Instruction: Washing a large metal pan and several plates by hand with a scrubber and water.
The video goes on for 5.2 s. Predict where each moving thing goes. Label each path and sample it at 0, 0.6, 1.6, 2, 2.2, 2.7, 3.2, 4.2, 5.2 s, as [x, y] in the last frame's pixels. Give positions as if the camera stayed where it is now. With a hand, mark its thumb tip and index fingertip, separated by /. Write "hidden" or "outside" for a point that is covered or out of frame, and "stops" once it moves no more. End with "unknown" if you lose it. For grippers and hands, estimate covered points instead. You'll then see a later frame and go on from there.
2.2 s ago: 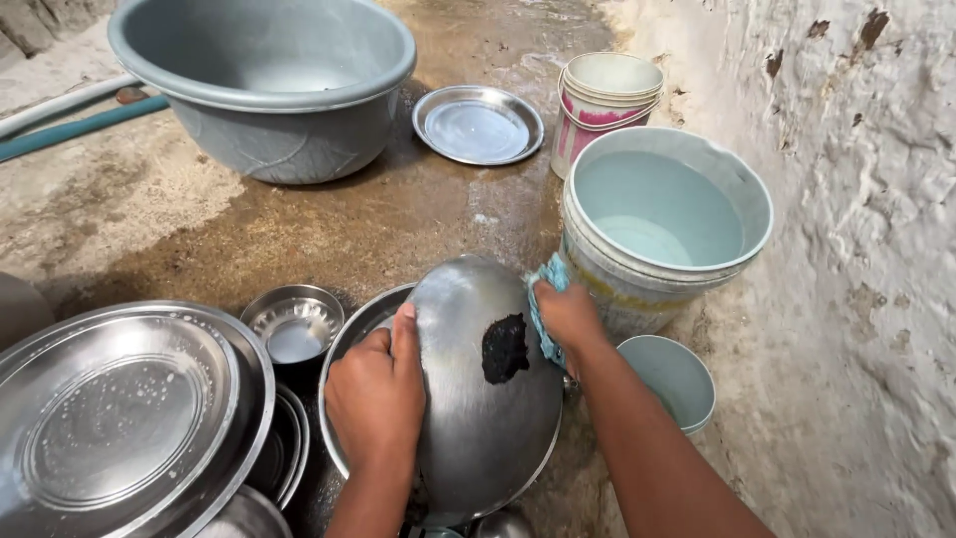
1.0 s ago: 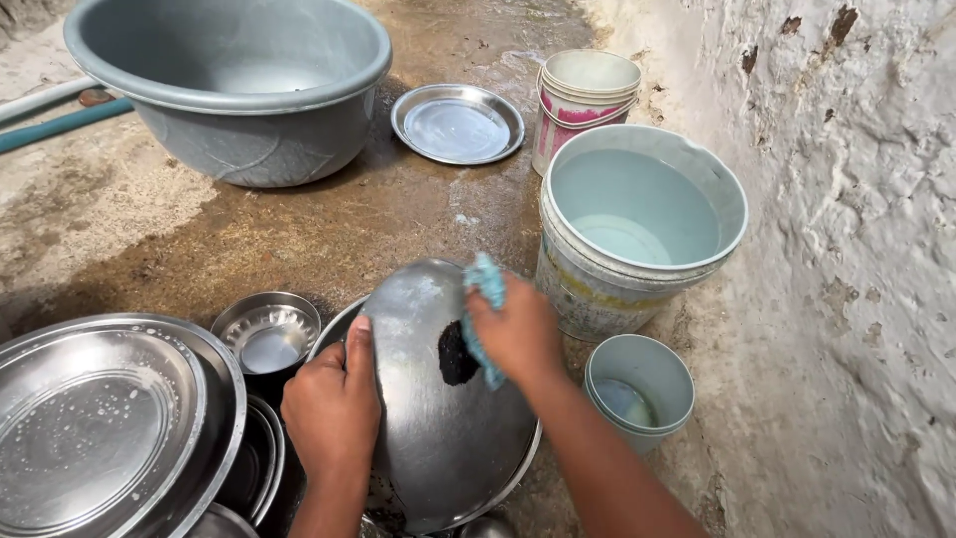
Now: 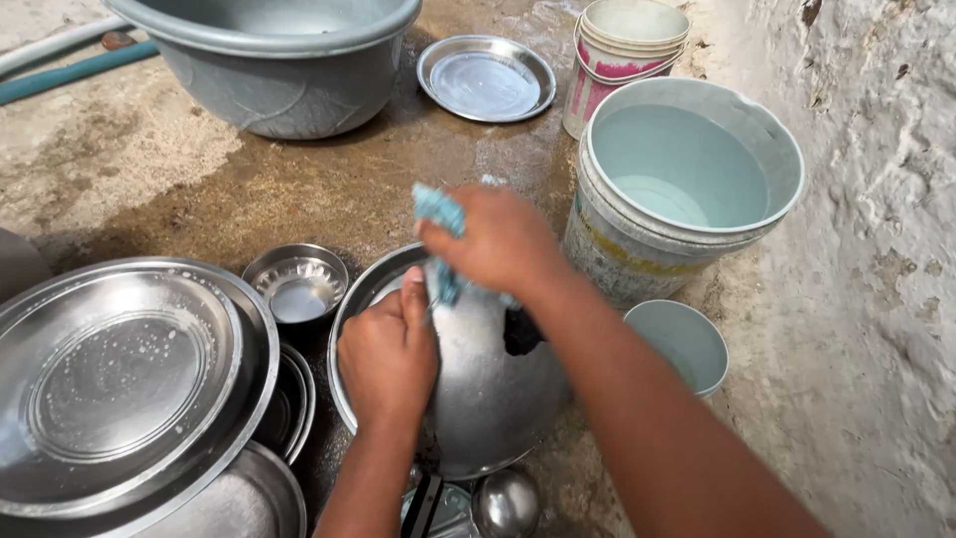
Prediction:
large steel wok with a black patch: [490, 366] [487, 347] [504, 352] [497, 373] [491, 372] [486, 403] [478, 412] [475, 411] [505, 366]
blue scrubbing cloth with steel wool: [441, 232] [507, 205] [519, 220] [499, 222] [500, 244] [511, 284] [510, 300] [508, 305] [577, 271]
left hand: [417, 274]/[425, 321] [383, 333]/[392, 394] [425, 279]/[414, 331] [428, 270]/[416, 307] [429, 283]/[414, 314] [483, 350]/[444, 299] [471, 361]/[439, 308] [470, 357]/[431, 313] [422, 289]/[427, 350]
right hand: [421, 228]/[447, 228] [478, 195]/[496, 211] [503, 206]/[519, 228] [480, 215]/[503, 231] [485, 228]/[514, 231] [487, 279]/[539, 230] [477, 307]/[537, 241] [475, 309]/[529, 251] [574, 235]/[570, 228]

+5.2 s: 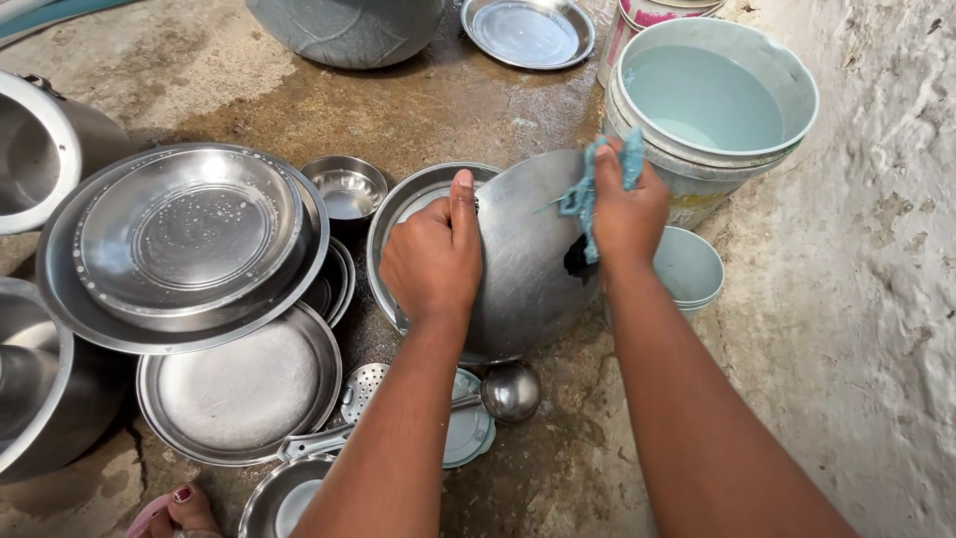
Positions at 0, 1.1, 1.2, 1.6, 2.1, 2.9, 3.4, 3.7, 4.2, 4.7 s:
large steel wok with a black patch: [530, 254] [508, 240] [497, 248] [512, 238] [503, 244] [493, 242] [493, 248] [499, 250] [490, 266] [510, 235]
blue scrubbing cloth with steel wool: [600, 187] [577, 169] [526, 167] [578, 135] [515, 149] [513, 142] [526, 156] [480, 163] [495, 172] [584, 165]
left hand: [468, 175]/[464, 238] [462, 178]/[436, 239] [456, 182]/[432, 248] [451, 186]/[434, 250] [470, 144]/[465, 188] [459, 151]/[446, 208] [476, 161]/[456, 215] [460, 176]/[464, 205] [456, 175]/[452, 215] [464, 168]/[445, 230]
right hand: [602, 152]/[599, 149] [560, 156]/[571, 180] [507, 158]/[535, 127] [562, 116]/[557, 145] [501, 131]/[529, 119] [506, 119]/[524, 116] [516, 145]/[537, 132] [478, 170]/[499, 129] [510, 141]/[518, 117] [586, 130]/[577, 161]

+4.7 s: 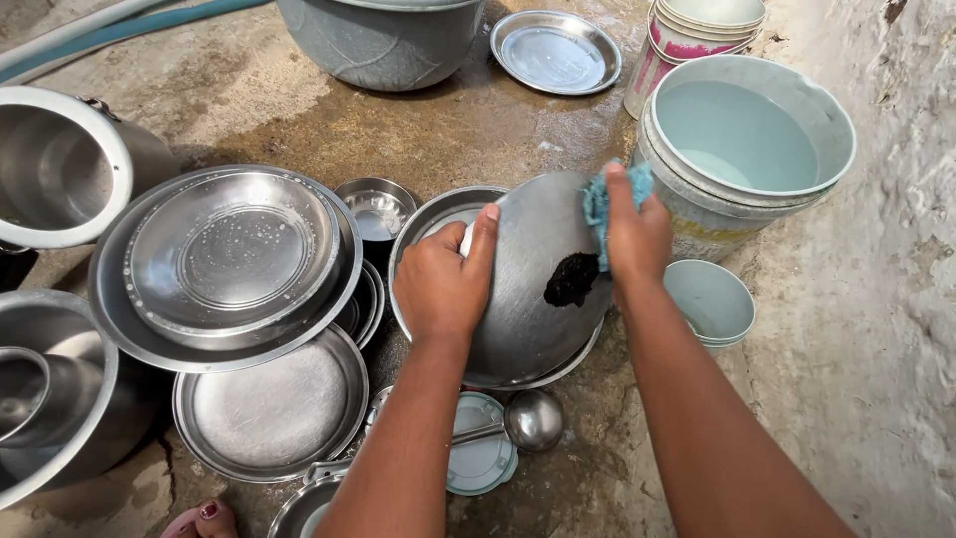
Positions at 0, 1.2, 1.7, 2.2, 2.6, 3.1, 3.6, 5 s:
large steel wok with a black patch: [538, 276] [526, 283] [539, 273] [516, 278] [505, 269] [469, 290] [480, 306] [537, 195]
blue scrubbing cloth with steel wool: [612, 203] [516, 190] [624, 277] [542, 220] [595, 311] [487, 291] [568, 309] [636, 272]
left hand: [494, 209]/[471, 268] [484, 206]/[472, 258] [490, 205]/[470, 261] [480, 208]/[462, 254] [456, 202]/[430, 268] [416, 243]/[418, 278] [380, 297]/[411, 330] [397, 167]/[426, 245]
right hand: [615, 169]/[604, 198] [504, 195]/[530, 162] [626, 252]/[600, 266] [527, 227]/[557, 197] [599, 283]/[588, 300] [481, 302]/[500, 248] [552, 310]/[594, 306] [676, 216]/[615, 223]

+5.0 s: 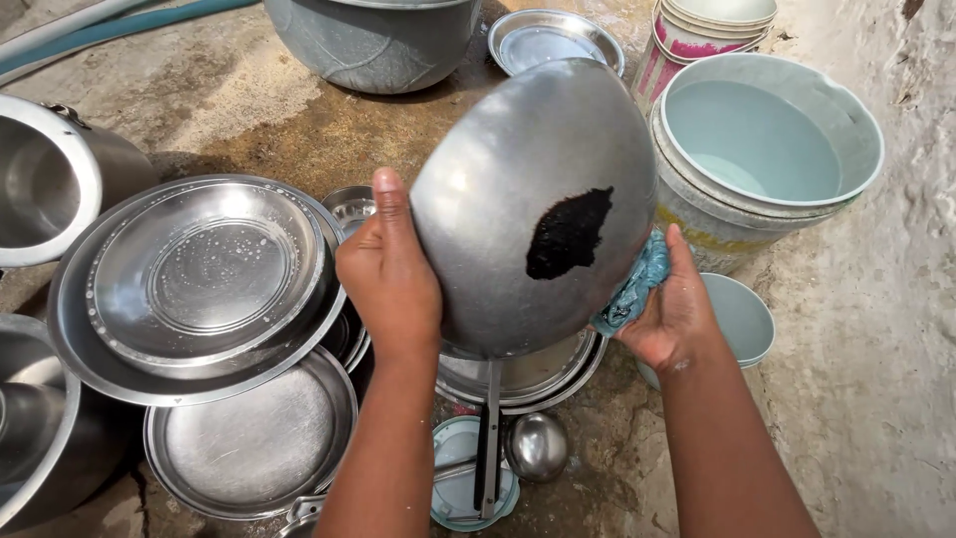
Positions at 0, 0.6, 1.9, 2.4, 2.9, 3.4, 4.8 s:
large steel wok with a black patch: [530, 206] [522, 292] [499, 229] [509, 229] [516, 211] [497, 203] [472, 204]
blue scrubbing cloth with steel wool: [635, 284] [654, 319] [500, 248] [534, 185] [532, 135] [519, 182] [449, 307]
left hand: [379, 181]/[413, 261] [599, 265]/[548, 311] [467, 342]/[413, 278] [460, 340]/[412, 276] [458, 325]/[406, 241] [446, 321]/[382, 235] [388, 269]/[329, 232]
right hand: [677, 226]/[612, 232] [659, 266]/[629, 274] [470, 290]/[534, 208] [526, 200]/[524, 143] [531, 148]/[568, 86] [525, 204]/[537, 141] [491, 331]/[465, 311]

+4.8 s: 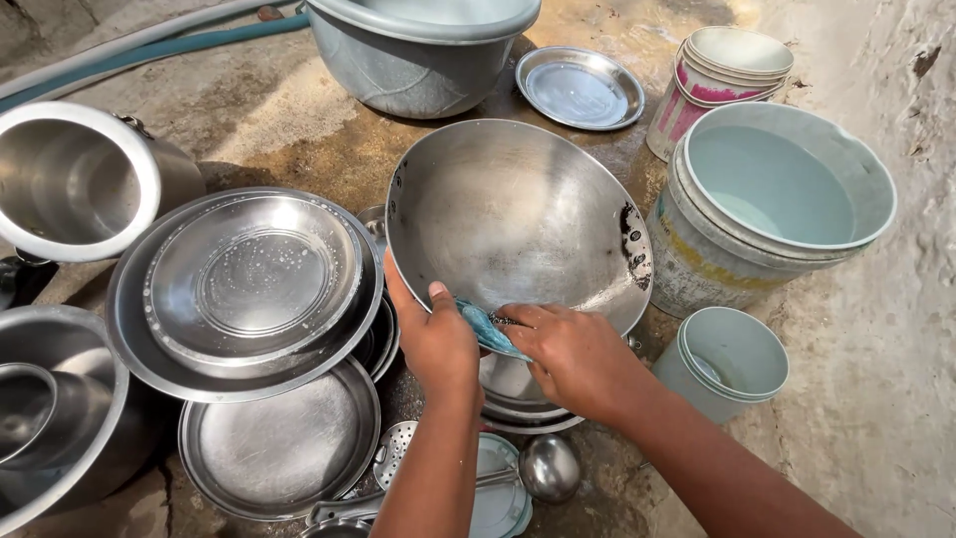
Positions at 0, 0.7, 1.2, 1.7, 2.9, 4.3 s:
large steel wok with a black patch: [518, 232] [549, 214] [533, 242] [507, 289] [221, 285] [179, 262]
blue scrubbing cloth with steel wool: [490, 327] [560, 276] [536, 270] [527, 347] [457, 246] [424, 313]
left hand: [436, 288]/[383, 250] [444, 242]/[426, 229] [445, 241]/[424, 246] [487, 306]/[395, 316] [179, 368]/[143, 396] [240, 334]/[210, 383]
right hand: [529, 353]/[504, 332] [596, 311]/[561, 278] [573, 331]/[549, 284] [548, 399]/[509, 349] [422, 266]/[440, 232] [427, 289]/[416, 280]

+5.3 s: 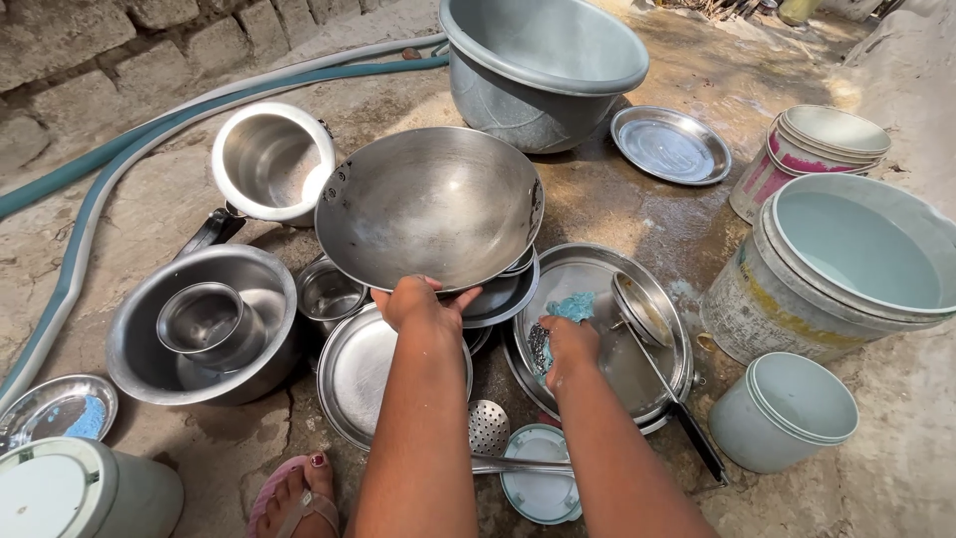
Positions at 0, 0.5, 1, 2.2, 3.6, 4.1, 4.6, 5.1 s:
large steel wok with a black patch: [429, 209] [425, 218] [257, 257] [240, 261] [267, 270] stops
blue scrubbing cloth with steel wool: [557, 323] [499, 333] [436, 315] [484, 294] [660, 480] stops
pressure cooker lid with a black handle: [639, 311] [639, 311] [639, 311] [639, 311] [649, 316] [663, 312] [703, 218] [685, 217]
stack of wide steel plates: [463, 276] [439, 276] [341, 278] [324, 283] stops
left hand: [437, 291]/[380, 269] [418, 305]/[357, 291] [304, 338]/[235, 368] [304, 305]/[321, 360] [582, 311]/[580, 310] [607, 298]/[608, 293] [625, 305]/[627, 300] [618, 292]/[619, 285]
right hand: [543, 317]/[557, 314] [485, 302]/[478, 312] [407, 316]/[422, 336] [468, 282]/[487, 290] [691, 401]/[695, 391] [696, 413]/[705, 405] [695, 280]/[705, 274] [696, 281]/[691, 250]

